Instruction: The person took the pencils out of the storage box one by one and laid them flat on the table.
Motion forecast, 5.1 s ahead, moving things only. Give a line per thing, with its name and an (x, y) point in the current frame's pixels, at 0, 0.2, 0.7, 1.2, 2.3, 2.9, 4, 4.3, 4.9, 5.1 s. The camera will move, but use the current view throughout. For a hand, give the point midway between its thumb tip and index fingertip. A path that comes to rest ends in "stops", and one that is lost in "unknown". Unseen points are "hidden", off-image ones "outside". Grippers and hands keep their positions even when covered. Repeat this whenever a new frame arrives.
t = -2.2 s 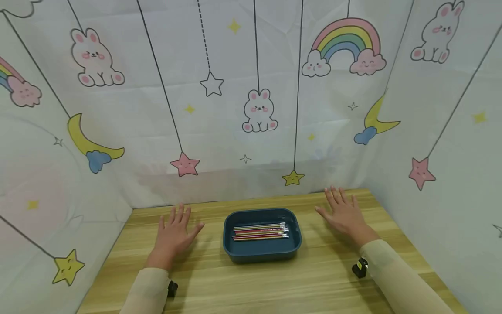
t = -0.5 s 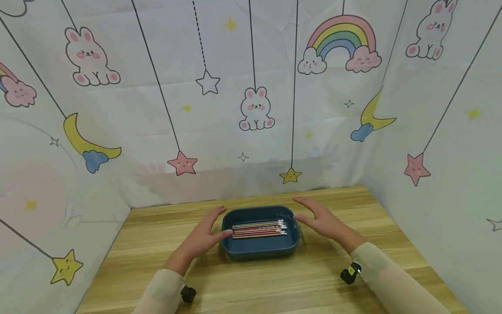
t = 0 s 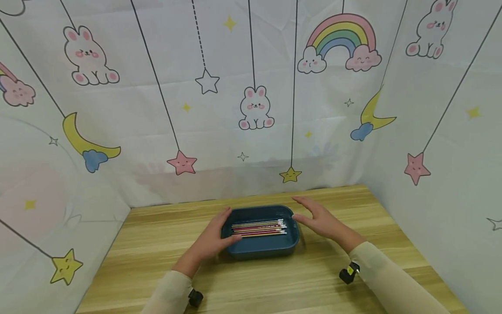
yellow striped pencil: (258, 235) (258, 235) (258, 235) (258, 235) (258, 235) (259, 239) (260, 232) (266, 222) (294, 206) (305, 200)
right hand: (288, 205) (288, 205) (286, 206) (271, 212) (251, 234) (250, 238) (251, 232) (258, 222) (284, 206) (295, 201)

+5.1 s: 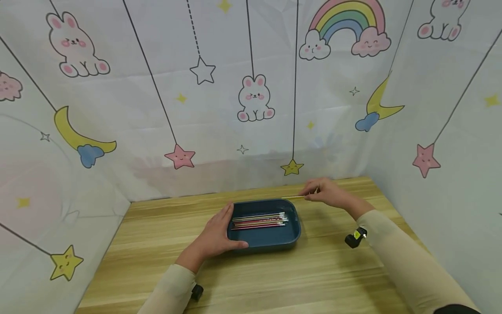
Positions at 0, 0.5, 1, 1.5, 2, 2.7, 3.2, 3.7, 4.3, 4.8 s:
yellow striped pencil: (307, 195) (321, 196) stops
right hand: (296, 196) (308, 195) (311, 197) (311, 198) (311, 198) (312, 196) (302, 193) (278, 201) (259, 212) (251, 225)

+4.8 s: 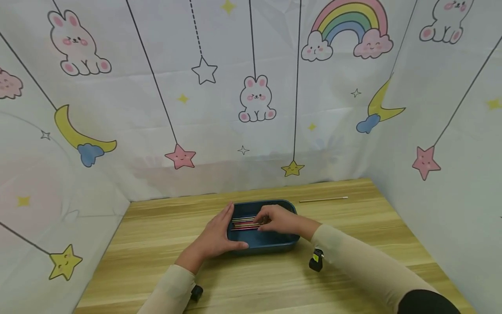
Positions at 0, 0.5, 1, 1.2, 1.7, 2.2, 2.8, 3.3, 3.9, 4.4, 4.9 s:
red striped pencil: (259, 228) (258, 228) (257, 231) (257, 231) (258, 232) (259, 228) (266, 218) (285, 206) (310, 198) (321, 196) (325, 199)
right hand: (252, 226) (249, 228) (249, 231) (249, 231) (250, 231) (250, 228) (259, 216) (279, 206) (303, 198) (313, 195) (317, 197)

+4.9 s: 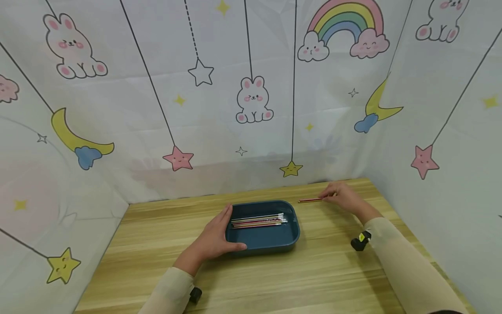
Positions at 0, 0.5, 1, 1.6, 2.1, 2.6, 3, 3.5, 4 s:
right hand: (315, 197) (314, 202) (314, 202) (313, 202) (312, 201) (298, 200) (277, 208) (258, 219) (248, 225)

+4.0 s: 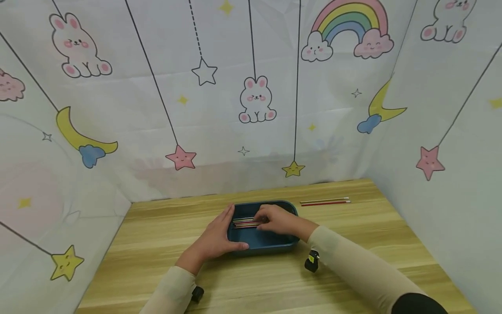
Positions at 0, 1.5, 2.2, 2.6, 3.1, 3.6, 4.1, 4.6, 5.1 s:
red striped pencil: (260, 227) (258, 231) (261, 223) (268, 215) (294, 203) (316, 200) (325, 199) (328, 200) (329, 204)
right hand: (250, 225) (248, 230) (251, 223) (261, 214) (286, 204) (304, 200) (315, 199) (319, 201) (318, 204)

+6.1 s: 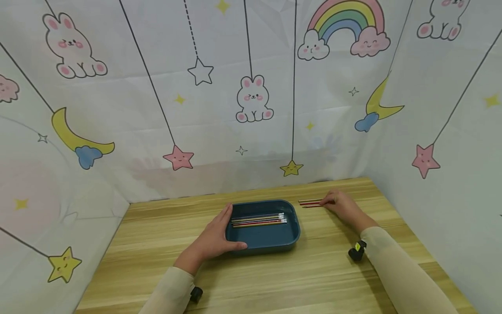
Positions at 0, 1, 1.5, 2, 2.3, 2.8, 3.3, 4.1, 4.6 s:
right hand: (316, 204) (302, 202) (273, 212) (258, 221) (255, 224) stops

